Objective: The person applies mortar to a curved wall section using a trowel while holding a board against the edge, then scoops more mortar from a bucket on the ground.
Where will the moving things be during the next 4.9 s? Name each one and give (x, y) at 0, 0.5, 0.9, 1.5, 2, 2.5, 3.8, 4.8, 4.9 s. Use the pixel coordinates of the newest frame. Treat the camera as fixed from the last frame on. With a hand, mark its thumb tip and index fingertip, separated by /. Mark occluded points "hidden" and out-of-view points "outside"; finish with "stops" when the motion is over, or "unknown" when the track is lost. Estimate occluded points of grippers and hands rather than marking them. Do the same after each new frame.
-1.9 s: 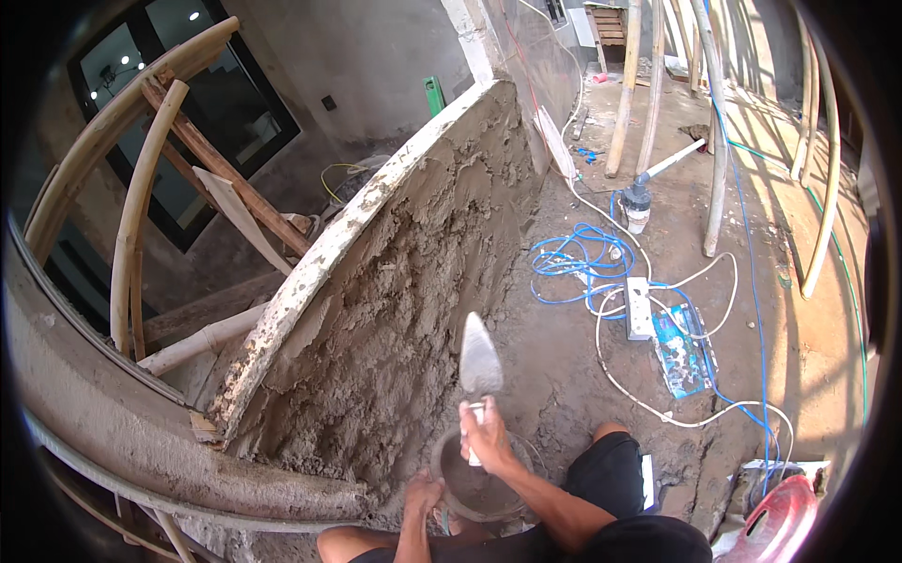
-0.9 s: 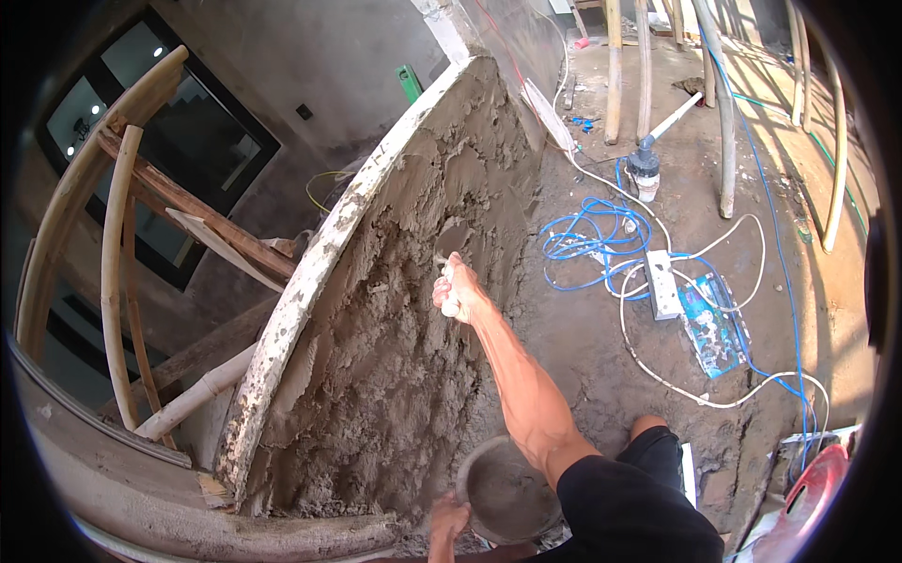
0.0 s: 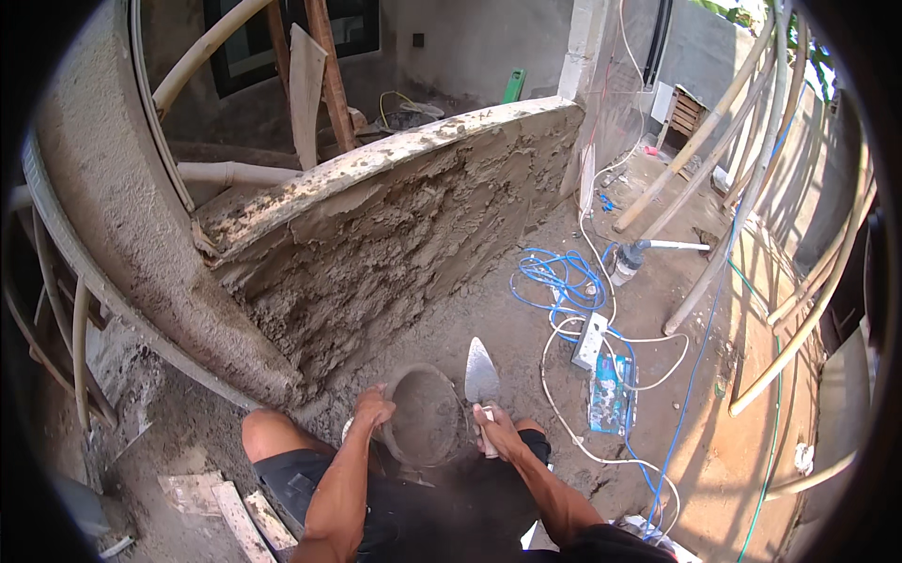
pointed trowel with white handle: (482, 383) (408, 413) (444, 425) (386, 465) (383, 466) (390, 470) (330, 343) (387, 493) (367, 494)
small mortar bucket: (423, 415) (407, 430) (404, 436) (394, 436) (392, 429) (366, 440) (345, 458) (378, 473) (374, 472)
left hand: (387, 410)/(381, 389) (379, 424)/(377, 400) (371, 432)/(374, 409) (351, 434)/(361, 411) (349, 425)/(355, 410) (339, 435)/(340, 414) (302, 466)/(302, 453) (353, 476)/(352, 455) (343, 475)/(342, 455)
right hand: (474, 410)/(476, 422) (420, 435)/(423, 426) (438, 443)/(449, 441) (362, 469)/(383, 489) (379, 492)/(383, 504) (388, 471)/(382, 475) (305, 382)/(321, 364) (395, 508)/(406, 510) (364, 503)/(379, 511)

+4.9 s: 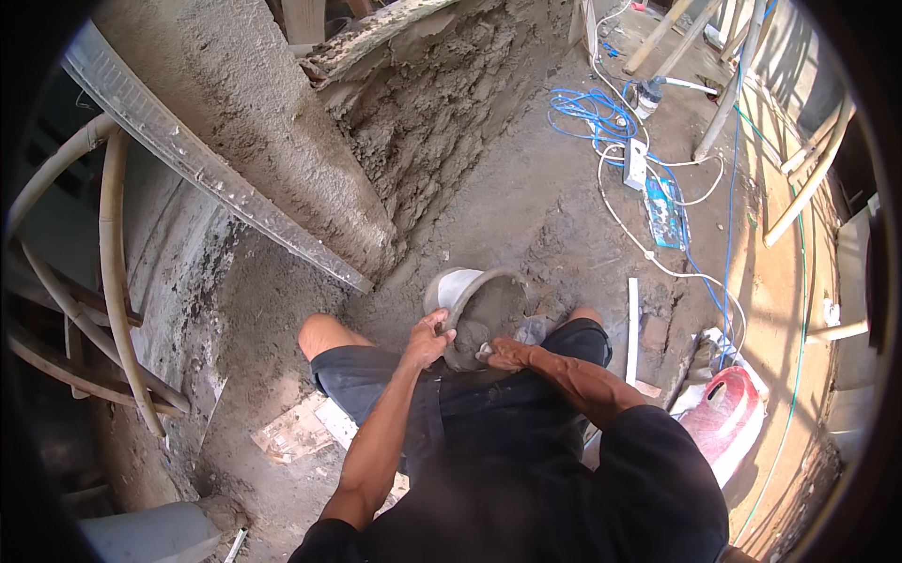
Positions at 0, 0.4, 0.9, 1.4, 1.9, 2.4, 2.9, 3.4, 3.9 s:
pointed trowel with white handle: (476, 346) (483, 326) (523, 312) (564, 316) (566, 319) (592, 287) (689, 210) (567, 58) (514, 241)
small mortar bucket: (479, 318) (470, 302) (459, 307) (472, 306) (472, 306) (472, 306) (461, 307) (453, 292) (473, 299)
left hand: (449, 332)/(442, 312) (428, 315)/(427, 301) (413, 323)/(410, 318) (456, 134)/(454, 124) (467, 25)/(464, 26) (488, 86)/(487, 75) (406, 320)/(378, 309) (434, 322)/(429, 319) (443, 323)/(433, 311)
right hand: (477, 357)/(493, 361) (498, 344)/(514, 358) (527, 339)/(536, 353) (560, 340)/(562, 350) (580, 335)/(580, 341) (590, 310)/(582, 312) (679, 227)/(682, 219) (527, 82)/(552, 85) (518, 293)/(528, 287)

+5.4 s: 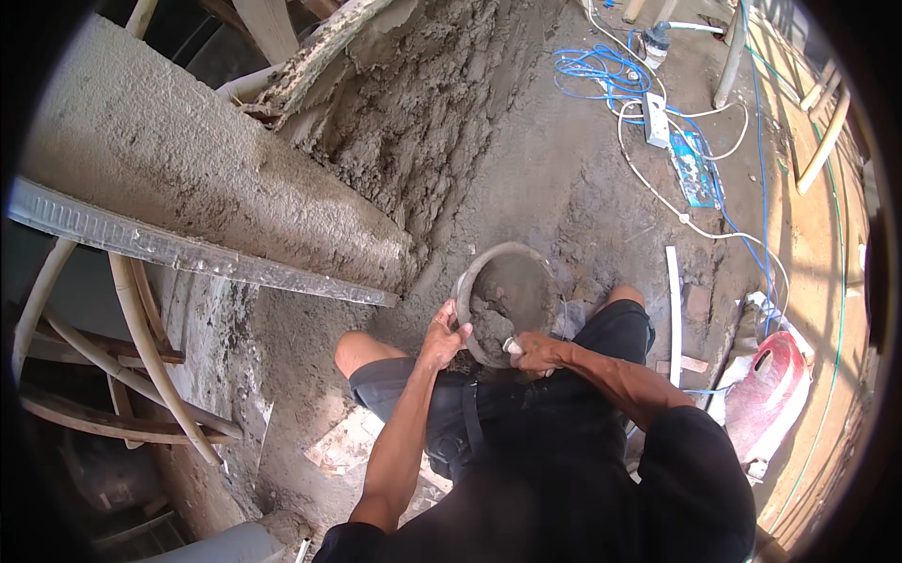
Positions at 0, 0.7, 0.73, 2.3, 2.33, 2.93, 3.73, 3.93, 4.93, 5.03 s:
pointed trowel with white handle: (496, 332) (568, 304) (568, 299) (551, 259) (547, 256) (537, 262) (493, 320) (498, 317) (485, 133) (464, 157)
small mortar bucket: (505, 303) (497, 312) (495, 314) (520, 287) (533, 289) (509, 301) (500, 291) (493, 288) stops
left hand: (473, 328)/(466, 301) (456, 335)/(449, 321) (454, 338)/(447, 324) (491, 303)/(487, 282) (500, 300)/(496, 277) (487, 302)/(488, 284) (464, 317)/(465, 307) (455, 316)/(455, 305) (453, 328)/(450, 312) (442, 332)/(439, 314)
right hand: (518, 361)/(524, 364) (573, 300)/(570, 301) (582, 291)/(575, 290) (553, 287)/(555, 279) (550, 282)/(552, 275) (538, 278)/(543, 268) (512, 353)/(513, 352) (522, 350)/(521, 351) (460, 167)/(473, 157) (421, 210)/(434, 184)

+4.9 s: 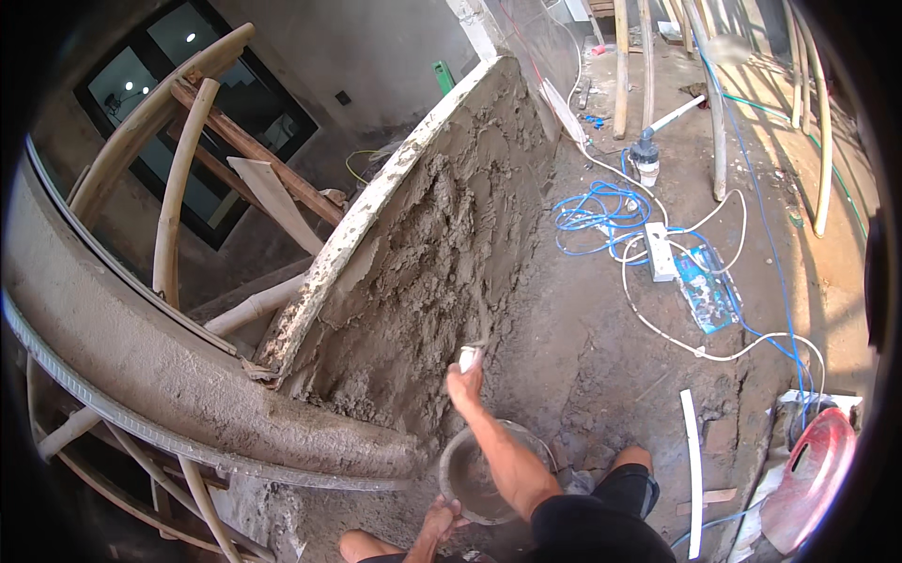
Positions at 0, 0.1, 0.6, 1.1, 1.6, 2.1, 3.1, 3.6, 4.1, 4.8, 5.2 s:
pointed trowel with white handle: (476, 329) (446, 369) (678, 446) (749, 454) (781, 487) (775, 471) (761, 440) (695, 398) hidden hidden hidden
small mortar bucket: (490, 473) (488, 468) (534, 448) (638, 447) (700, 462) (722, 496) (752, 552) stops
left hand: (459, 503)/(458, 489) (448, 507)/(447, 491) (485, 468)/(495, 454) (563, 470)/(589, 452) (643, 500)/(668, 487) (593, 526)/(587, 497) outside outside/(292, 558) (58, 386)/(54, 381) (44, 271)/(46, 270) unknown
right hand: (454, 366)/(468, 353) (410, 421)/(423, 395) (643, 482)/(642, 485) (717, 484)/(700, 480) (769, 499)/(747, 504) (796, 485)/(784, 472) (727, 478)/(722, 482) (674, 418)/(664, 427) (547, 440)/(551, 448) outside unknown

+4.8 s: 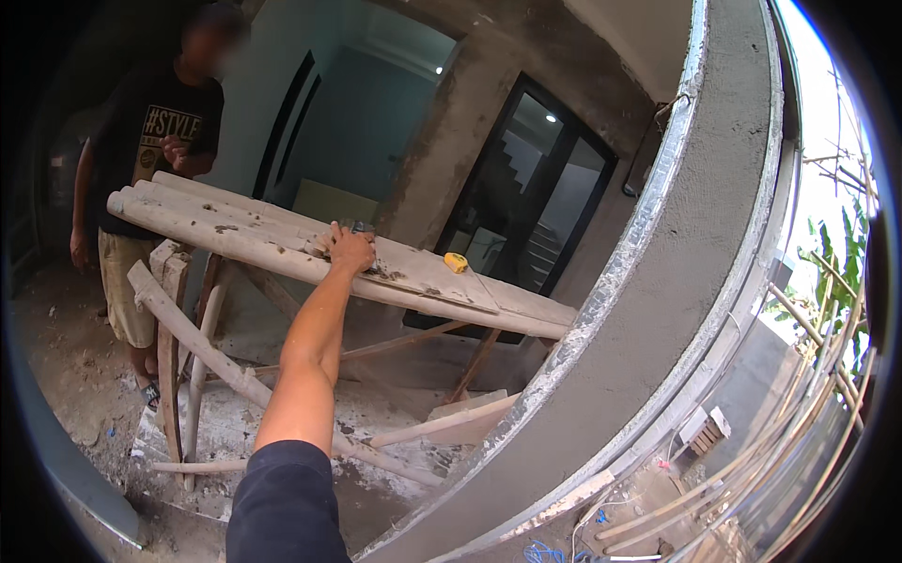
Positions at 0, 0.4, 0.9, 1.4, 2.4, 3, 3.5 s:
pointed trowel with white handle: hidden outside (385, 541) (409, 217) (464, 212) (203, 553) outside
rectangular steel float with black handle: (354, 232) (306, 307) (225, 483) hidden hidden outside outside
yellow tape measure: (455, 262) (455, 262) (455, 262) (455, 262) (442, 235) outside outside
left hand: (372, 248)/(370, 238) (359, 214)/(362, 213) (196, 497)/(212, 485) outside (221, 562)/(219, 555) outside outside
right hand: outside outside outside (373, 253)/(384, 267) (438, 238)/(450, 241) outside outside

